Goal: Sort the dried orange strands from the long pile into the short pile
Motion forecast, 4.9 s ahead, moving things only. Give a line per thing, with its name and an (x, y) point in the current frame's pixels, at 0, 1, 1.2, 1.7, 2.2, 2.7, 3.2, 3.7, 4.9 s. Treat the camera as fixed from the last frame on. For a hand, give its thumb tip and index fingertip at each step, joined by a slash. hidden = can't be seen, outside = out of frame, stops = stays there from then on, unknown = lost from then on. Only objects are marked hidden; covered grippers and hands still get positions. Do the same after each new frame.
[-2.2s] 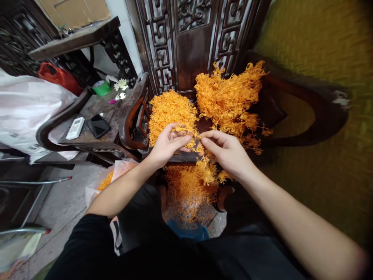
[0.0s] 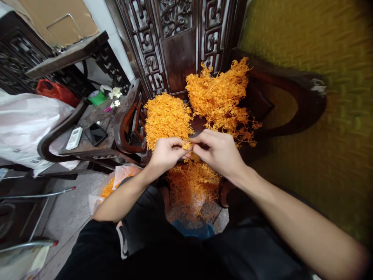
orange branching sprig: (192, 156) (212, 158) (205, 162) (225, 141) (220, 144) (196, 157) (207, 152) (221, 160) (197, 159)
left hand: (195, 150)/(190, 149) (192, 149)/(192, 144) (192, 153)/(193, 151) (165, 127)/(168, 120) (167, 124)/(171, 113) (201, 144)/(198, 143) (162, 127)/(164, 124) (197, 140)/(196, 137) (198, 150)/(190, 141)
right hand: (194, 143)/(190, 146) (199, 137)/(195, 135) (200, 144)/(192, 146) (224, 124)/(217, 124) (221, 122)/(217, 119) (195, 143)/(194, 135) (217, 128)/(221, 117) (203, 128)/(206, 121) (190, 144)/(184, 145)

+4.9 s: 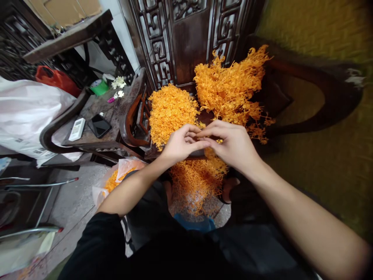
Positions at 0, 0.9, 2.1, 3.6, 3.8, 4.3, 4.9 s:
orange branching sprig: (210, 154) (187, 158) (200, 154) (192, 141) (191, 145) (187, 144) (201, 138)
left hand: (211, 144)/(201, 134) (191, 124)/(186, 122) (214, 146)/(205, 154) (199, 133)/(191, 138) (195, 126)/(190, 132) (199, 129)/(192, 124) (175, 116)/(171, 123)
right hand: (202, 138)/(196, 139) (217, 119)/(209, 121) (209, 127)/(210, 126) (247, 103)/(239, 111) (218, 123)/(209, 127) (197, 133)/(207, 145) (245, 99)/(243, 119)

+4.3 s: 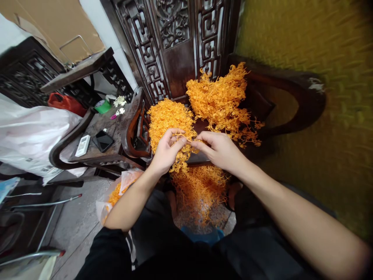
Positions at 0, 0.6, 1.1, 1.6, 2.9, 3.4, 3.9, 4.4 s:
orange branching sprig: (182, 152) (194, 146) (173, 157) (180, 153) (187, 145) (177, 156) (162, 130) (223, 222)
left hand: (190, 138)/(185, 135) (169, 128)/(167, 135) (171, 126)/(172, 128) (178, 118)/(179, 124) (171, 120)/(182, 120) (172, 125)/(170, 120) (158, 115)/(157, 112) (221, 211)/(239, 220)
right hand: (189, 142)/(200, 151) (226, 111)/(228, 127) (218, 124)/(211, 124) (185, 151)/(193, 164) (202, 134)/(197, 136) (192, 146)/(202, 157) (181, 149)/(182, 153) (175, 157)/(184, 161)

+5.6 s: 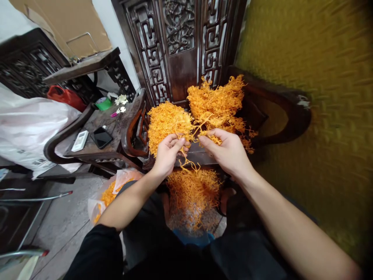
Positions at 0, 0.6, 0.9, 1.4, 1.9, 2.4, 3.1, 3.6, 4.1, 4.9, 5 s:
orange branching sprig: (189, 142) (174, 147) (179, 148) (173, 147) (170, 148) (183, 153) (186, 153) (188, 152) (185, 152) (184, 154) (191, 158)
left hand: (188, 139)/(183, 138) (167, 131)/(164, 133) (175, 133)/(171, 134) (168, 130)/(165, 131) (161, 128)/(158, 130) (185, 140)/(179, 143) (185, 137)/(179, 144) (185, 147)/(177, 152) (184, 138)/(181, 148) (182, 157)/(175, 164) (181, 161)/(175, 167)
right hand: (197, 138)/(201, 141) (212, 142)/(221, 147) (199, 145)/(205, 148) unknown

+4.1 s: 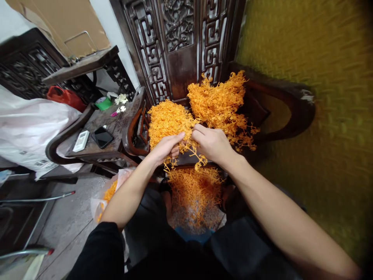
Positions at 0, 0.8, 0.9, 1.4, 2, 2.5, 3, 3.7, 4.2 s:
orange branching sprig: (186, 149) (186, 151) (193, 155) (190, 150) (192, 146) (191, 150) (184, 143) stops
left hand: (186, 135)/(183, 145) (184, 155)/(178, 161) (183, 159)/(177, 165) (184, 151)/(183, 157) (198, 153)/(191, 147) (198, 157)/(193, 153) (190, 148)/(182, 142) (191, 148)/(184, 138) (185, 142)/(182, 132)
right hand: (197, 135)/(195, 140) (195, 134)/(196, 138) (205, 126)/(208, 129) (192, 148)/(190, 149) (190, 146)/(191, 147) (213, 116)/(213, 122) (190, 142)/(189, 144) (211, 122)/(216, 128) (190, 148)/(194, 150)

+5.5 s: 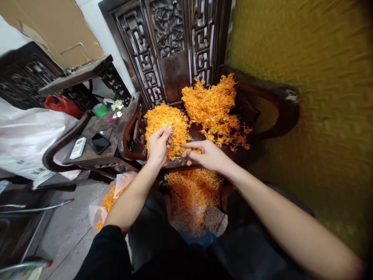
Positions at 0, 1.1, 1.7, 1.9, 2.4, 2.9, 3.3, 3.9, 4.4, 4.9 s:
orange branching sprig: (174, 146) (177, 149) (177, 155) (172, 150) (176, 149) (180, 157) (179, 163) (181, 166) (184, 170) (180, 163)
left hand: (171, 124)/(170, 131) (174, 137)/(173, 144) (180, 139)/(176, 146) (165, 128)/(163, 136) (168, 137)/(164, 138) (171, 145)/(170, 146) (184, 148)/(173, 151) (187, 159)/(186, 156) (188, 155)/(180, 165) (194, 158)/(184, 166)
right hand: (184, 156)/(180, 156) (193, 142)/(188, 143) (181, 150)/(186, 157) (179, 152)/(182, 158) (195, 140)/(194, 134) (190, 148)/(192, 143) (184, 147)/(186, 151) (186, 150)/(182, 140) (182, 145)/(188, 152) (198, 142)/(194, 138)

